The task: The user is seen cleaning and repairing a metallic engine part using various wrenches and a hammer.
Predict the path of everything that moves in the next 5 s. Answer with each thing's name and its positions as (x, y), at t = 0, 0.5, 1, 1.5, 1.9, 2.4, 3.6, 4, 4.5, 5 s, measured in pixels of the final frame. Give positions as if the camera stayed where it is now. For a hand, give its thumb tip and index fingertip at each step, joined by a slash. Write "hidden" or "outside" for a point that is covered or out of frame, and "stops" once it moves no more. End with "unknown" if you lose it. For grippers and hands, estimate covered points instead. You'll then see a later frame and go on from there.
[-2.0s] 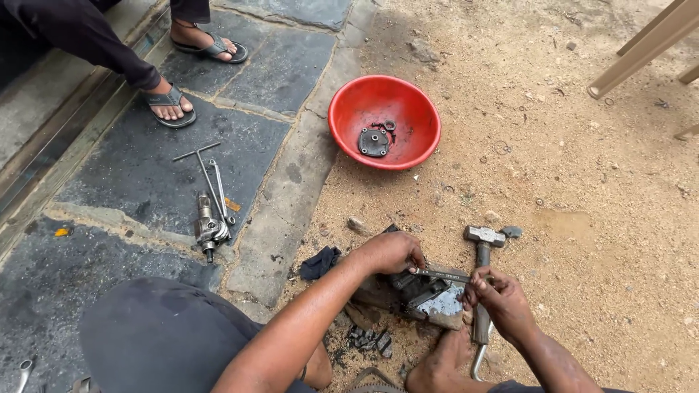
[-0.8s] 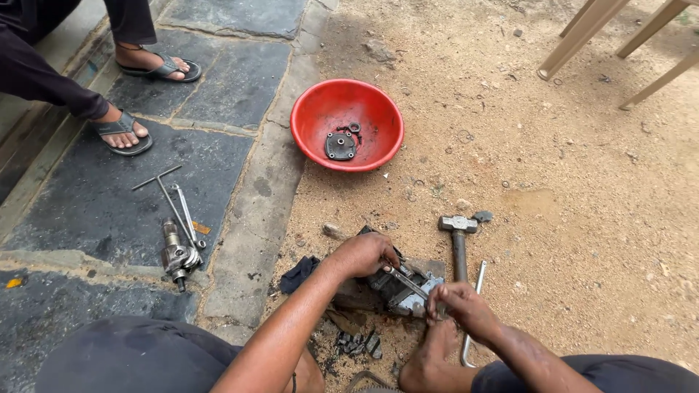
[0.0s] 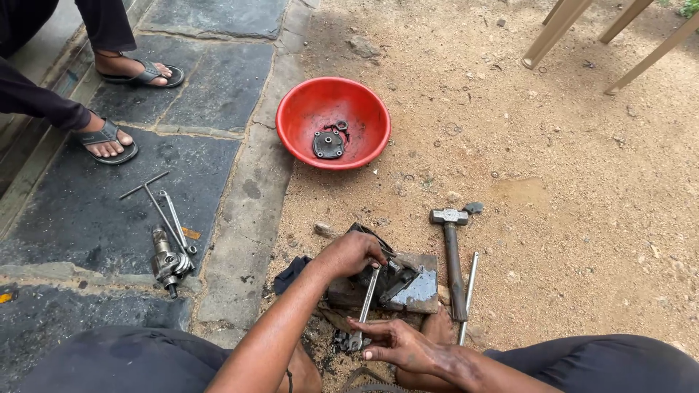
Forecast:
silver combination wrench: (366, 303) (382, 299) (402, 247) (367, 271) (375, 271) (387, 259) (373, 268) (382, 273) (382, 278) (368, 275)
black metal engine housing: (380, 273) (378, 271) (380, 266) (371, 255) (369, 258) (374, 262) (362, 262) (369, 270) (361, 281) (355, 276)
left hand: (376, 263)/(382, 261) (379, 265)/(385, 258) (373, 250)/(380, 246) (362, 238)/(368, 234) (366, 244)/(369, 238) (369, 245)/(372, 239) (361, 246)/(366, 238) (367, 253)/(370, 247) (363, 255)/(364, 250) (352, 253)/(356, 249)
right hand: (364, 355)/(350, 321) (384, 323)/(378, 328) (422, 243)/(423, 250) (372, 324)/(364, 303) (377, 321)/(383, 302) (401, 284)/(398, 276) (366, 309)/(376, 293) (373, 298)/(384, 286) (370, 304)/(386, 269) (358, 306)/(372, 275)

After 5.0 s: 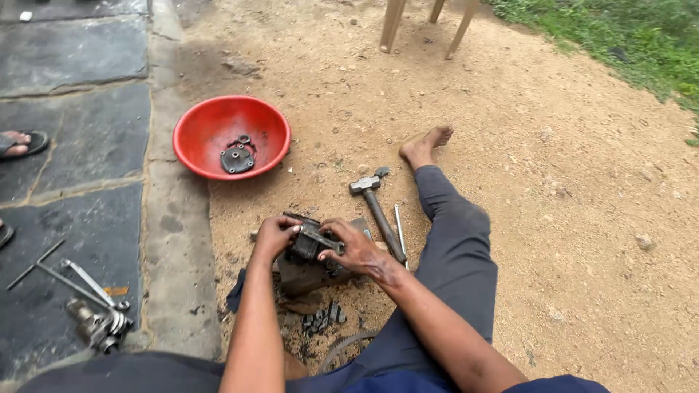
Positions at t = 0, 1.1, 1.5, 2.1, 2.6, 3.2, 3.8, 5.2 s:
silver combination wrench: (318, 237) (301, 195) (331, 231) (320, 240) (324, 242) (317, 189) (328, 221) (325, 233)
black metal engine housing: (307, 242) (320, 234) (318, 236) (318, 225) (319, 226) (321, 228) (316, 225) (314, 223)
left hand: (299, 228)/(301, 224) (308, 224)/(306, 220) (307, 228)/(311, 222) (307, 219)/(309, 212) stops
right hand: (317, 258)/(321, 231) (287, 165)/(292, 180) (342, 230)/(345, 238) (341, 261)/(328, 258) (338, 269)/(335, 260) (323, 166)/(317, 178) (343, 225)/(338, 227) (341, 251)/(333, 244)

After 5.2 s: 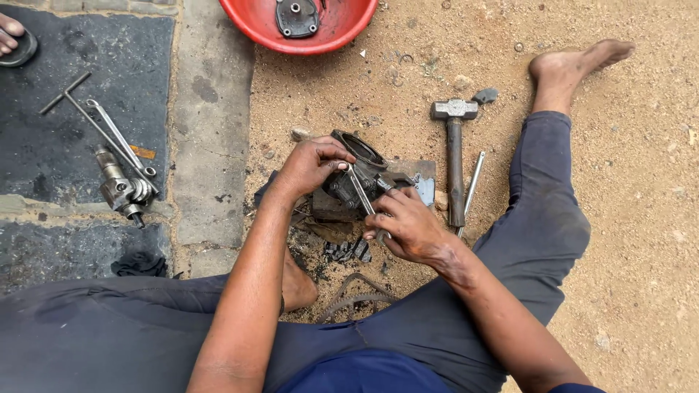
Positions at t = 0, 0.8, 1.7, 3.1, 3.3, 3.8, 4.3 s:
silver combination wrench: (364, 198) (340, 118) (352, 199) (348, 204) (345, 201) (358, 129) (348, 149)
left hand: (346, 168)/(352, 159) (341, 163)/(344, 157) (343, 166)/(348, 156) (343, 167)/(350, 157) (343, 167)/(349, 158) (341, 167)/(346, 157) (330, 169)/(336, 161)
right hand: (376, 233)/(368, 222) (339, 84)/(336, 103) (361, 243)/(355, 227) (352, 246)/(345, 235) (346, 248)/(348, 236) (367, 105)/(355, 120) (360, 137)/(353, 147)

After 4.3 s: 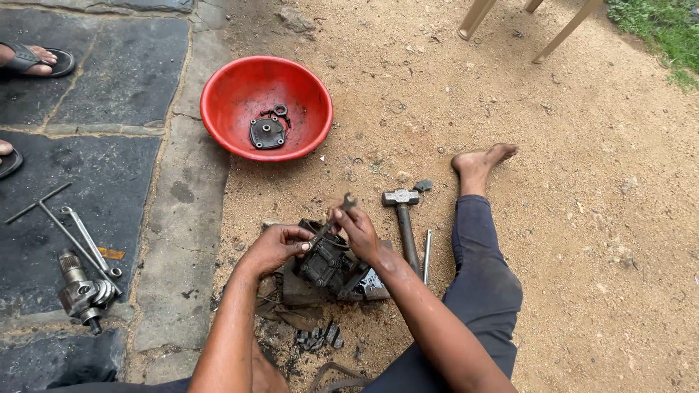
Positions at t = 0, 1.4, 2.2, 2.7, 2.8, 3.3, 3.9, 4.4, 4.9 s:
silver combination wrench: (325, 228) (326, 274) (340, 286) (335, 285) (338, 273) (336, 223) (315, 246) (293, 233) (283, 255)
black metal engine housing: (325, 260) (325, 246) (332, 257) (326, 253) (323, 251) (335, 260) (322, 255) (321, 242) (322, 248)
left hand: (310, 247)/(315, 240) (314, 258)/(312, 254) (339, 303)/(336, 226) (355, 269)/(333, 230) (351, 260)/(332, 231) (327, 241)/(327, 227) (355, 207)/(350, 202) (280, 188)/(276, 196) (256, 246)/(265, 243)
right hand: (336, 217)/(330, 226) (341, 294)/(345, 286) (336, 306)/(337, 257) (326, 307)/(336, 248) (328, 293)/(335, 249) (334, 223)/(338, 238) (324, 258)/(329, 241) (326, 255)/(335, 252) (328, 253)/(336, 250)

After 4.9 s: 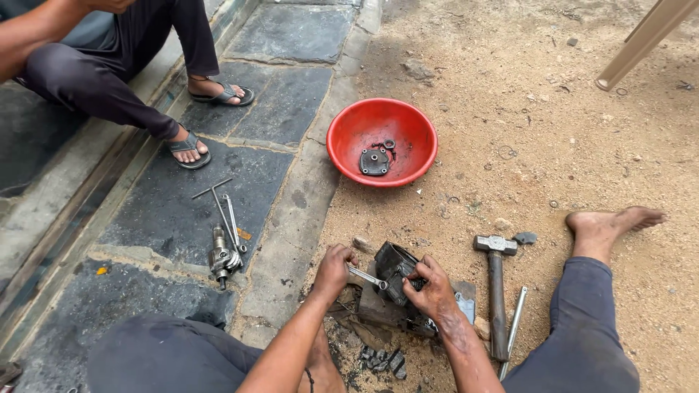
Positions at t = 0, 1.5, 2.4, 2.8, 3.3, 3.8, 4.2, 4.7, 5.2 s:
silver combination wrench: (365, 276) (375, 294) (378, 290) (377, 271) (378, 271) (372, 275) (369, 282) (370, 262) (191, 179)
black metal engine housing: (401, 275) (402, 274) (403, 270) (405, 268) (405, 267) (405, 267) (398, 267) (404, 258) (395, 269)
left hand: (343, 262)/(352, 261) (367, 307)/(369, 319) (383, 282)/(384, 278) (382, 278)/(383, 272) (379, 277)/(375, 264) (383, 275)/(369, 280) (380, 277)/(370, 297) (373, 261)/(368, 279) (217, 184)/(218, 193)
right hand: (406, 282)/(414, 280) (401, 278)/(411, 271) (405, 279)/(418, 271) (405, 277)/(417, 271) (406, 277)/(418, 270) (406, 275)/(419, 269) (400, 275)/(415, 269) (416, 276)/(424, 254) (468, 252)/(456, 240)

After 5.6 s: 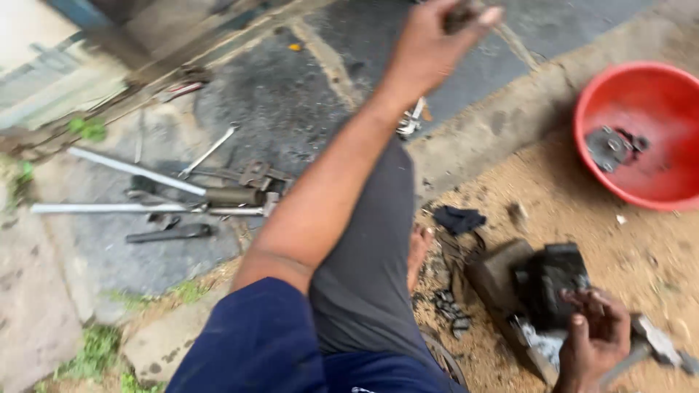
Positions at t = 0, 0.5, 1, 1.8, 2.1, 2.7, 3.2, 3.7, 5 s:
silver combination wrench: (459, 15) hidden hidden (530, 190) (617, 334) (557, 199) (588, 321) (555, 13) outside
dark navy rag: (459, 219) (456, 216) (454, 213) (510, 296) (600, 334) (544, 221) (605, 352) (633, 379) outside
left hand: (495, 23)/(483, 25) (307, 118)/(303, 116) unknown
right hand: (581, 315)/(595, 304) (549, 276)/(564, 254) (441, 221)/(461, 207) (528, 321)/(532, 318) (631, 367)/(642, 345) (566, 383)/(588, 321) (596, 362)/(614, 352) outside outside

